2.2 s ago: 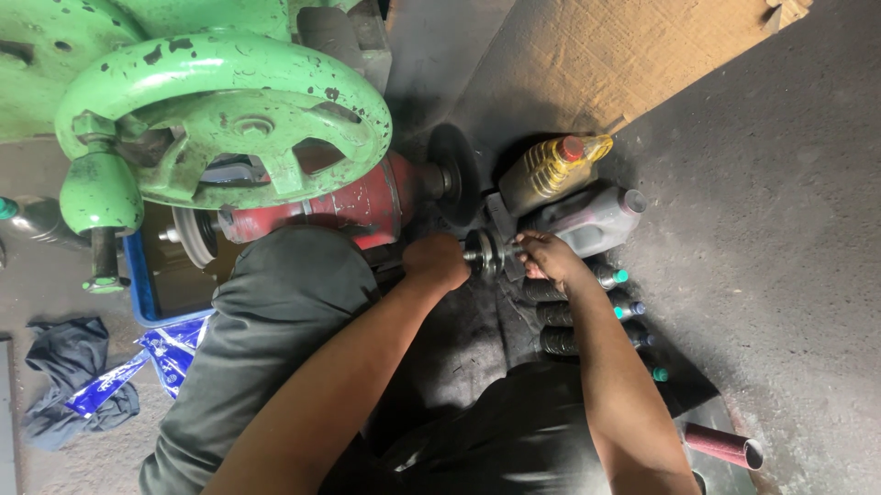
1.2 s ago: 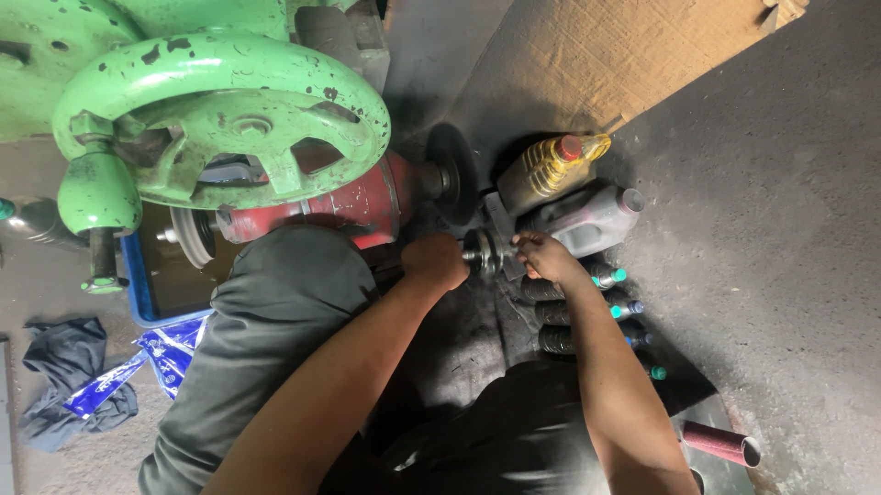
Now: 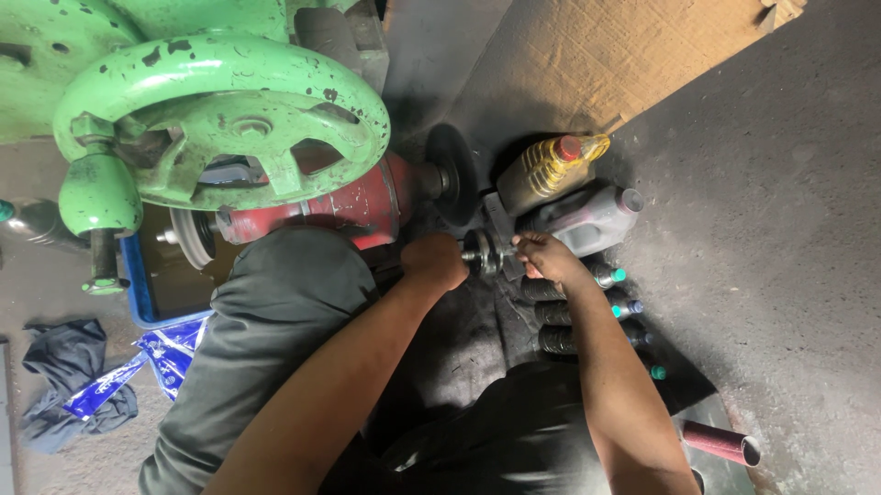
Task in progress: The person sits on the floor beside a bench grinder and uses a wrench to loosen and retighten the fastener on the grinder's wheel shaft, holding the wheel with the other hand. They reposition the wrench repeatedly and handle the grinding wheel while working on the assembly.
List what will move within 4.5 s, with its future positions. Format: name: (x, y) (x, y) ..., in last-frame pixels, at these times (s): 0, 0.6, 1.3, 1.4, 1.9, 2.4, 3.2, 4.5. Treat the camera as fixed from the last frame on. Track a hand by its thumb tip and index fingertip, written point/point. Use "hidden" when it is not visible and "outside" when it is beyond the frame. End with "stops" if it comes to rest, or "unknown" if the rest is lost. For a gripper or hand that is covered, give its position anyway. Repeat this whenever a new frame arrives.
steel crankshaft with connecting rod: (483, 253) (483, 252) (538, 225) (570, 222) (626, 230) (621, 233) (598, 215) (606, 276)
left hand: (461, 271)/(446, 259) (461, 270)/(445, 260) (504, 231)/(496, 216) (534, 226)/(526, 211) (585, 221)/(581, 211) (584, 210)/(580, 206) (560, 196)/(567, 185) (570, 243)/(583, 240)
right hand: (512, 240)/(511, 243) (512, 239)/(512, 245) (576, 228)/(579, 243) (611, 230)/(609, 245) (678, 247)/(668, 258) (666, 258)/(657, 266) (558, 338)/(553, 264) (660, 290)/(625, 239)

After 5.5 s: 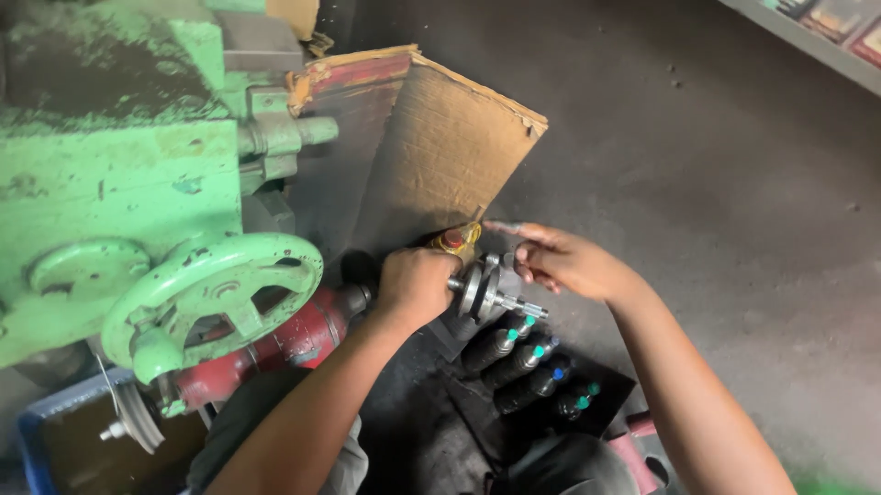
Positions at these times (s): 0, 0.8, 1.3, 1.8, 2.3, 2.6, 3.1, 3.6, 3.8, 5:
steel crankshaft with connecting rod: (479, 290) (462, 285) (496, 309) (480, 292) (453, 313) (447, 313) (445, 344) (444, 359) (441, 353) (431, 342)
left hand: (448, 281)/(454, 278) (469, 301)/(456, 301) (493, 332)/(477, 329) (476, 319)/(460, 298) (464, 324)/(462, 322) (417, 326)/(413, 331) (397, 342)/(393, 351) (400, 352)/(401, 357) (402, 351)/(395, 347) (390, 325)/(391, 329)
right hand: (523, 284)/(490, 234) (506, 273)/(482, 264) (524, 279)/(495, 283) (499, 273)/(481, 274) (458, 286)/(458, 284) (444, 291)/(449, 295) (439, 323)/(444, 332) (438, 343)/(434, 351) (433, 335)/(431, 342) (427, 324)/(426, 336)

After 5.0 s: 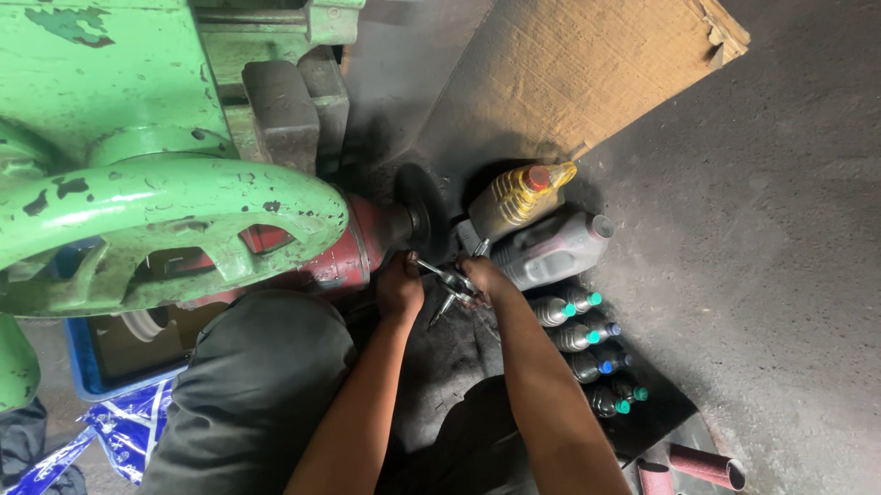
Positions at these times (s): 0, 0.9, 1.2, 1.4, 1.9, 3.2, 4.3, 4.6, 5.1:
steel crankshaft with connecting rod: (458, 283) (466, 287) (467, 287) (469, 287) (465, 274) (467, 285) (440, 317) stops
left hand: (413, 254)/(413, 258) (416, 269)/(416, 269) (417, 266)/(413, 273) (418, 267)/(413, 274) (418, 274)/(414, 274) (449, 271)/(451, 273) (440, 278)/(433, 284) (428, 283)/(429, 281) (436, 288)/(437, 291)
right hand: (460, 259)/(455, 271) (464, 263)/(460, 277) (463, 263)/(461, 276) (466, 263)/(464, 276) (469, 260)/(470, 263) (459, 273)/(459, 266) (456, 298)/(439, 303) stops

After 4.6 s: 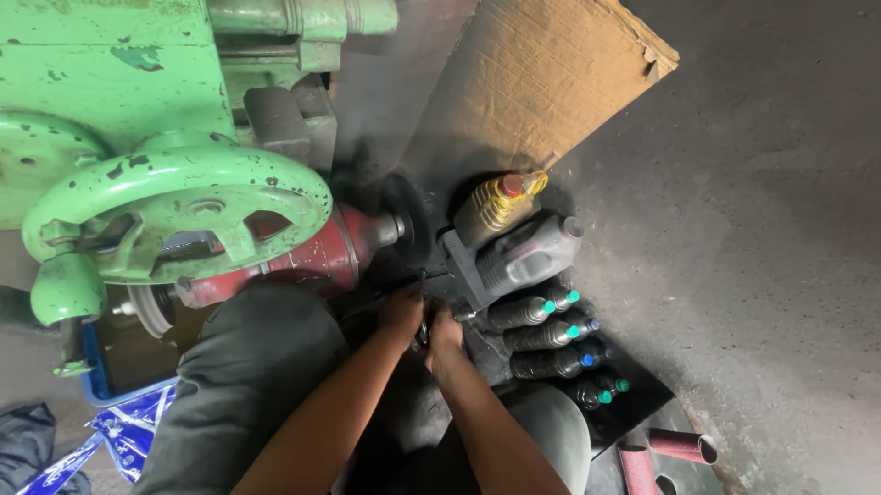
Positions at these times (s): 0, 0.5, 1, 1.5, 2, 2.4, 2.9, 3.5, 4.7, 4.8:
steel crankshaft with connecting rod: (428, 325) (430, 320) (418, 338) (415, 332) (412, 328) (414, 330) (449, 317) (454, 323) (425, 313) (421, 314)
left hand: (421, 292)/(421, 292) (426, 290)/(427, 294) (425, 296)/(419, 298) (424, 296)/(414, 305) (417, 298)/(414, 302) (417, 299)/(412, 305) (468, 304)/(461, 289) (471, 319)/(456, 312) (422, 281)/(419, 301) (419, 279)/(414, 309)
right hand: (445, 300)/(427, 307) (442, 304)/(426, 309) (438, 322)/(415, 325) (429, 322)/(398, 314) (427, 316)/(395, 303) (434, 308)/(402, 296) (466, 299)/(431, 291) (491, 286)/(514, 293) (462, 267)/(458, 279) (460, 270)/(457, 274)

